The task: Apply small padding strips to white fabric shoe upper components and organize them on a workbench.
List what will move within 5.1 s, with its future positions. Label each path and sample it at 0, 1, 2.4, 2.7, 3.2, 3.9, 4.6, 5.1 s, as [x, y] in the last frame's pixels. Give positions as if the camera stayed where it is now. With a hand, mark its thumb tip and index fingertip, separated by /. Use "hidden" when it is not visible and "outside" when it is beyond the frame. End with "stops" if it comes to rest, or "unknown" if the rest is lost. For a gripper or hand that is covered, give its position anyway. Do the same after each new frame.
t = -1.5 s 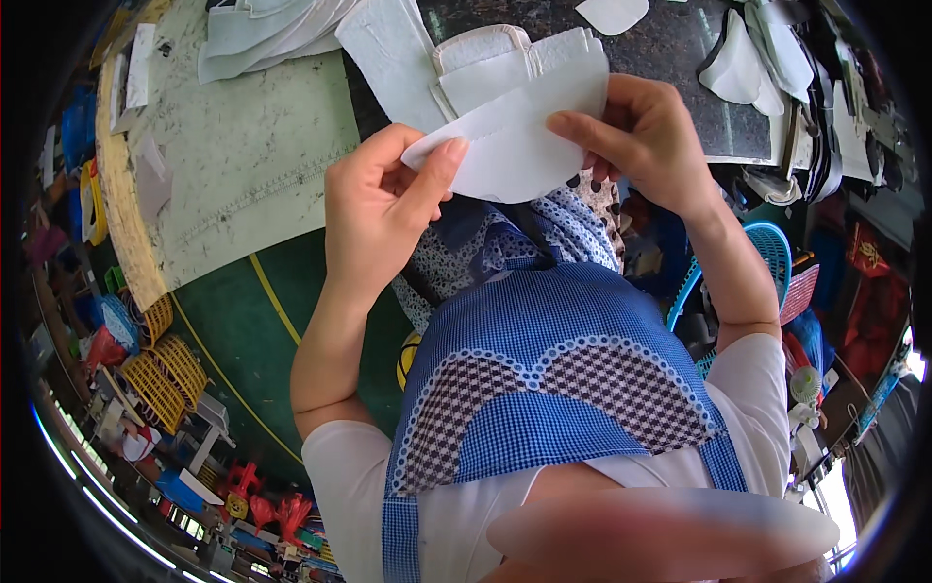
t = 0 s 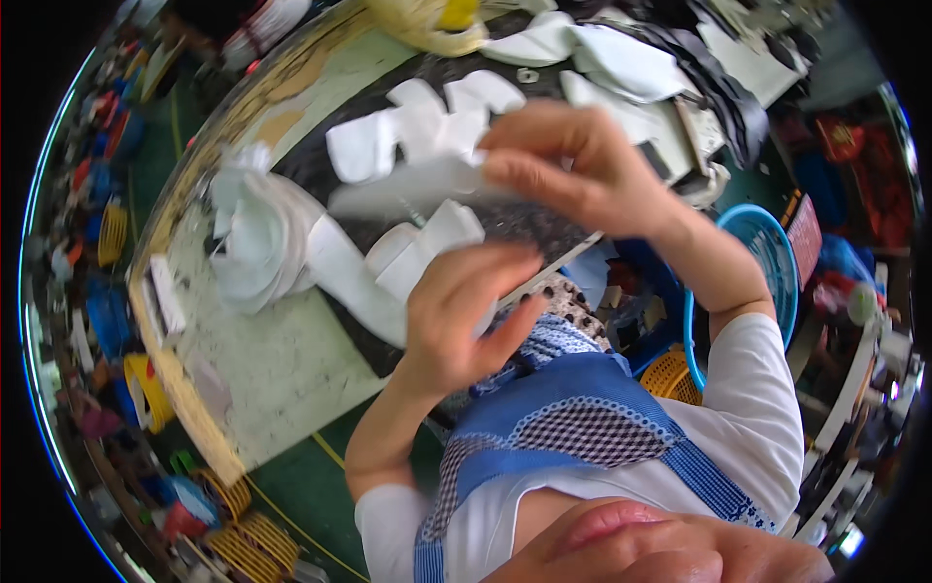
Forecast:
large white tabbed lining piece: [422, 187] [421, 239] [560, 298] [468, 257] [417, 256] [443, 290] [446, 288] [447, 277]
left hand: [536, 296]/[532, 265] [426, 208]/[431, 208] [528, 313]/[546, 289] [470, 291]/[367, 199] [323, 284]/[344, 246] [401, 318]/[358, 299] [403, 314]/[351, 294] [384, 300]/[337, 279]
right hand: [498, 174]/[492, 169] [450, 208]/[423, 188] [643, 250]/[628, 226] [511, 256]/[505, 225] [553, 143]/[477, 202] [479, 261]/[471, 195] [482, 248]/[480, 178] [486, 355]/[418, 322]

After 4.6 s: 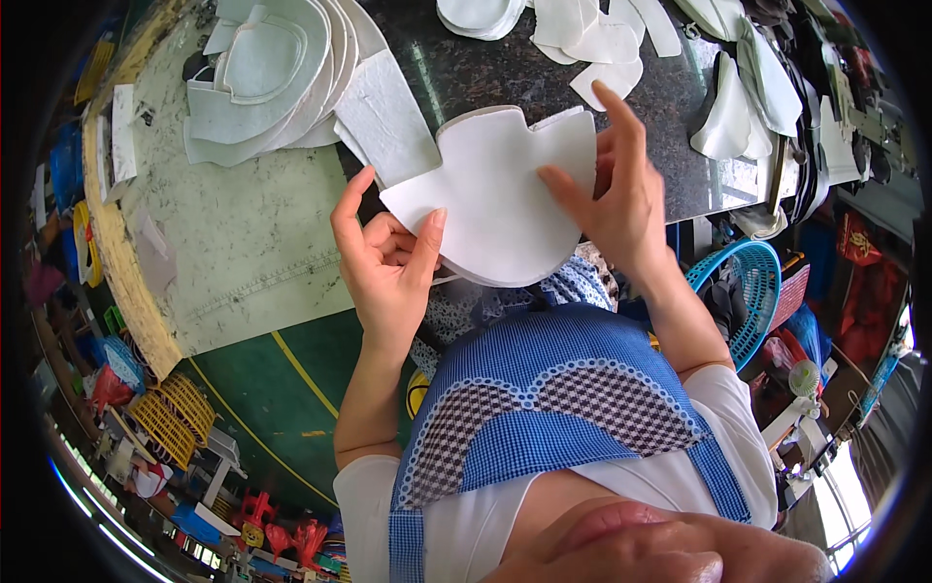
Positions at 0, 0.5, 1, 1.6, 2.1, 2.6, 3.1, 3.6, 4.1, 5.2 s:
white U-shaped shoe upper: [259, 76] [259, 76] [288, 88] [468, 161] [503, 198] stops
small white rounded pad: [475, 12] [475, 12] [475, 12] [475, 12] [475, 12] [475, 12] [465, 1] [541, 86] [502, 120] [521, 282]
left hand: [442, 216]/[376, 169] [418, 189]/[368, 146] [318, 59]/[300, 51] [491, 250]/[517, 221] [519, 276]/[532, 249] [526, 248]/[547, 236] [470, 140]/[487, 103] [483, 157]/[465, 126] [535, 145]/[536, 144] [519, 252]/[491, 241]
right hand: [567, 171]/[605, 95] [512, 286]/[460, 231] [569, 258]/[575, 195] [680, 163]/[671, 154] [774, 108]/[778, 100] [571, 13]/outside [503, 37]/[491, 15] [583, 92]/[553, 66] [560, 162]/[535, 116] [581, 291]/[572, 286]

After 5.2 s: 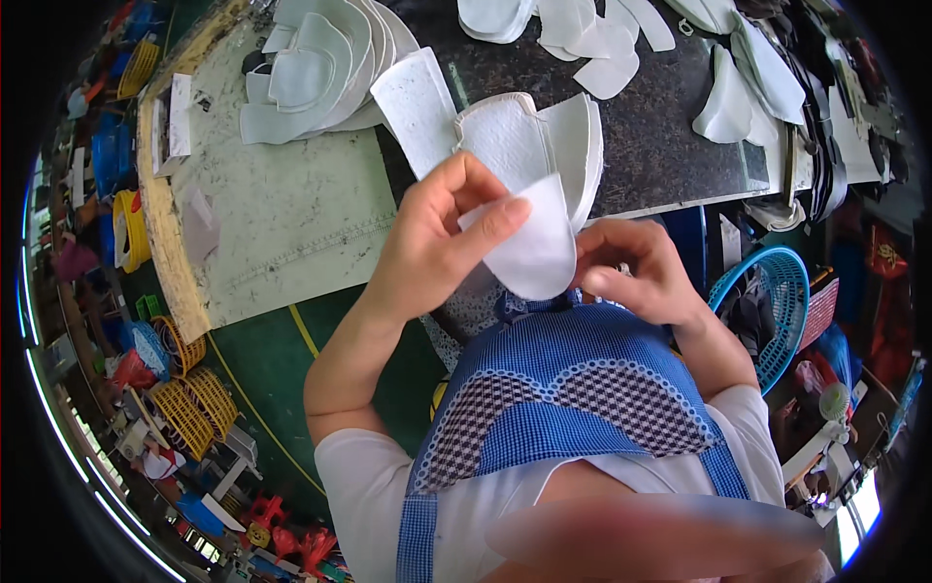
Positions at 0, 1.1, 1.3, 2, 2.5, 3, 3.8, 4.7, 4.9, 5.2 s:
small white rounded pad: [527, 238] [514, 155] [514, 155] [514, 155] [514, 155] hidden hidden hidden hidden hidden
white half-moon fabric piece: [722, 99] [722, 99] [729, 108] [544, 220] [524, 197] [535, 167] stops
large white tabbed lining piece: [770, 70] [770, 70] [770, 70] [770, 70] [770, 70] [770, 70] [769, 68] [495, 102] [491, 89] [494, 85]
left hand: [524, 208]/[502, 204] [529, 286]/[560, 184] [549, 271]/[560, 178] [505, 248]/[512, 252] [495, 222]/[476, 219] [533, 230]/[541, 206] [579, 255]/[582, 169] [577, 125]/[578, 109] [587, 105]/[587, 101] [577, 88]/[587, 92]
right hand: [590, 260]/[584, 260] [703, 161]/[706, 159] [755, 143]/[751, 117] [597, 238]/[591, 248] [561, 211]/[579, 226] [578, 223]/[576, 203] [766, 95]/[772, 95] [595, 122]/[571, 82] [597, 117]/[576, 78] [598, 105]/[577, 63]

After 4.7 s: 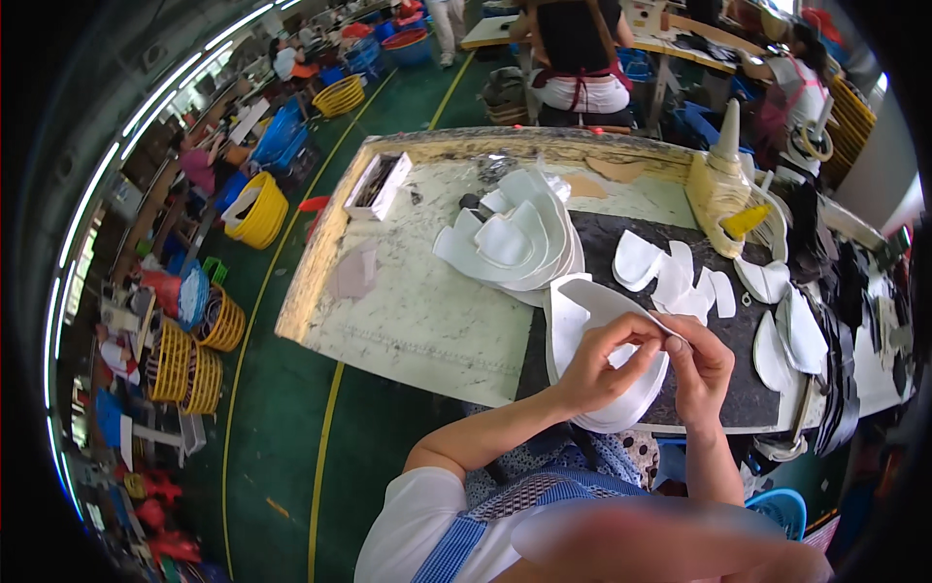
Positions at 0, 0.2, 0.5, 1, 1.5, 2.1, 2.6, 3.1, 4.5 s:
large white tabbed lining piece: [619, 321] [619, 313] [621, 311] [614, 318] [649, 337] [694, 445] [668, 380] [629, 329] [597, 379]
left hand: [654, 346]/[657, 338] [662, 336]/[663, 335] [660, 326]/[665, 330] [656, 341]/[652, 340] [685, 367]/[683, 359] [667, 477]/[681, 473] [663, 383]/[672, 345] [620, 320]/[622, 285] [570, 375]/[546, 328]
right hand: [663, 347]/[659, 321] [665, 345]/[662, 320] [668, 338]/[665, 312] [666, 340]/[661, 321] [713, 340]/[704, 344] [731, 413]/[725, 419] [680, 425]/[710, 373] [770, 321]/[717, 305] [645, 384]/[675, 346]

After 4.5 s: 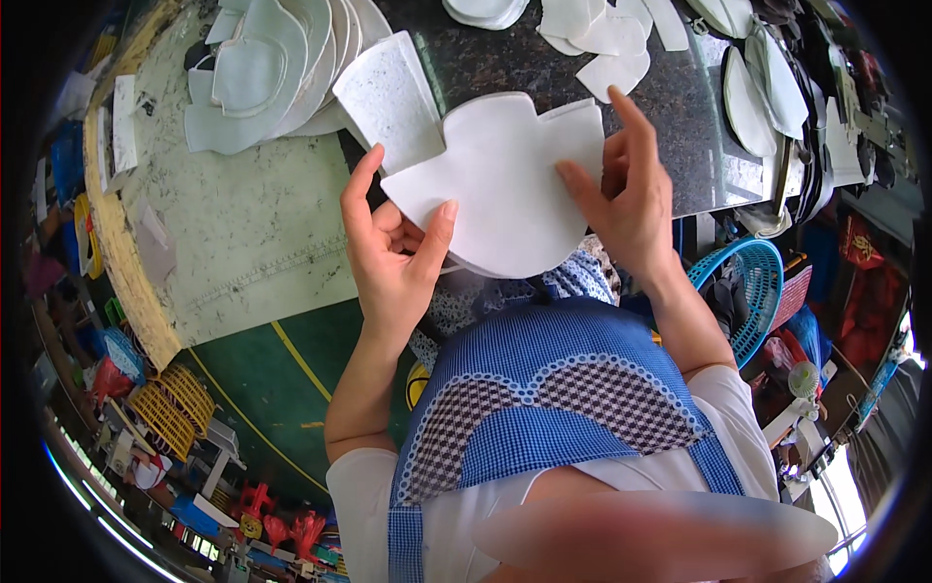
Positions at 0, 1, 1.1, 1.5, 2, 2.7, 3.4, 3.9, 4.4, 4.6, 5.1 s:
white U-shaped shoe upper: [245, 85] [245, 85] [254, 81] [139, 91] [502, 184] stops
small white rounded pad: [484, 9] [484, 9] [484, 9] [484, 9] [484, 9] outside [495, 1] outside [574, 27] [579, 39] [560, 48]
left hand: [452, 205]/[380, 149] [415, 144]/[402, 134] [315, 75]/[291, 58] [118, 127]/[96, 143] [530, 266]/[534, 240] [481, 245]/[484, 235] [500, 25]/[488, 3] [519, 9]/outside [513, 57]/[489, 35] [568, 69]/[560, 60] [558, 78]/[556, 80]
right hand: [576, 172]/[610, 105] [539, 296]/[501, 245] [576, 277]/[570, 208] [637, 224]/[632, 209] [760, 111]/[758, 105] [493, 8]/[495, 3] outside outside [584, 24]/[547, 1] [573, 70]/[545, 18] [572, 84]/[550, 46]

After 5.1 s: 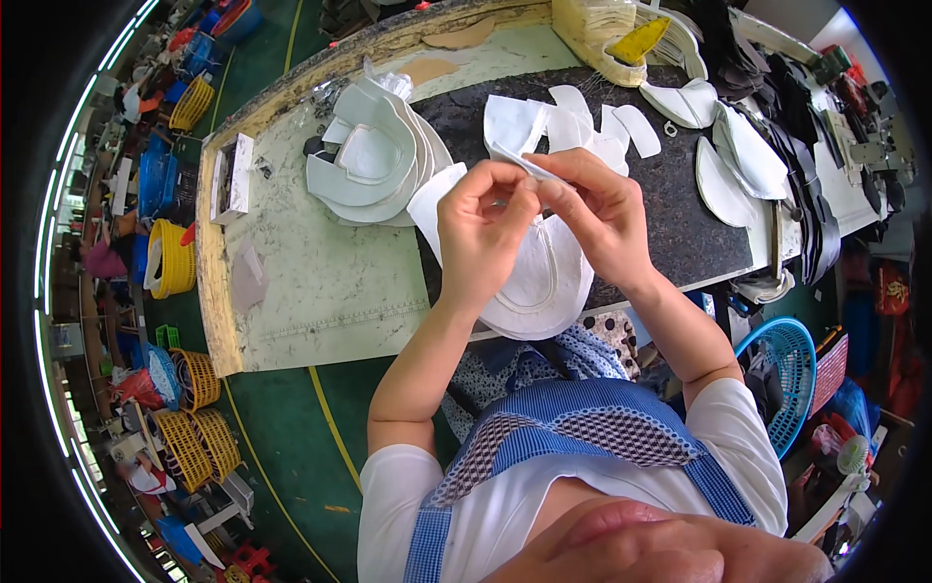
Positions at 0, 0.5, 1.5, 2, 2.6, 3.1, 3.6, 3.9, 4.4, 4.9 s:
small white rounded pad: [524, 166] [595, 327] [518, 260] [538, 259] stops
small white rounded pad: hidden [616, 253] [679, 236] stops
white half-moon fabric piece: [721, 184] [721, 184] [721, 184] [721, 184] [712, 173] [653, 187] [603, 190] [556, 175] [561, 187] [580, 204]
white half-moon fabric piece: hidden hidden hidden hidden hidden hidden [629, 205] [722, 175] stops
left hand: [537, 186]/[539, 188] [566, 357]/[565, 342] [515, 254]/[509, 235] [540, 360]/[556, 277] [576, 310]/[573, 261] [651, 202]/[643, 224] [603, 214]/[581, 235] [528, 188]/[520, 218] [568, 224]/[567, 229] [565, 237]/[553, 247]
right hand: [546, 189]/[532, 167] [632, 231]/[623, 223] [551, 283]/[560, 303] [662, 254]/[663, 258] [708, 197]/[717, 198] [679, 217]/[672, 213] [644, 219]/[636, 214] [745, 195]/[746, 191] [590, 223]/[585, 211] [601, 216]/[597, 214]

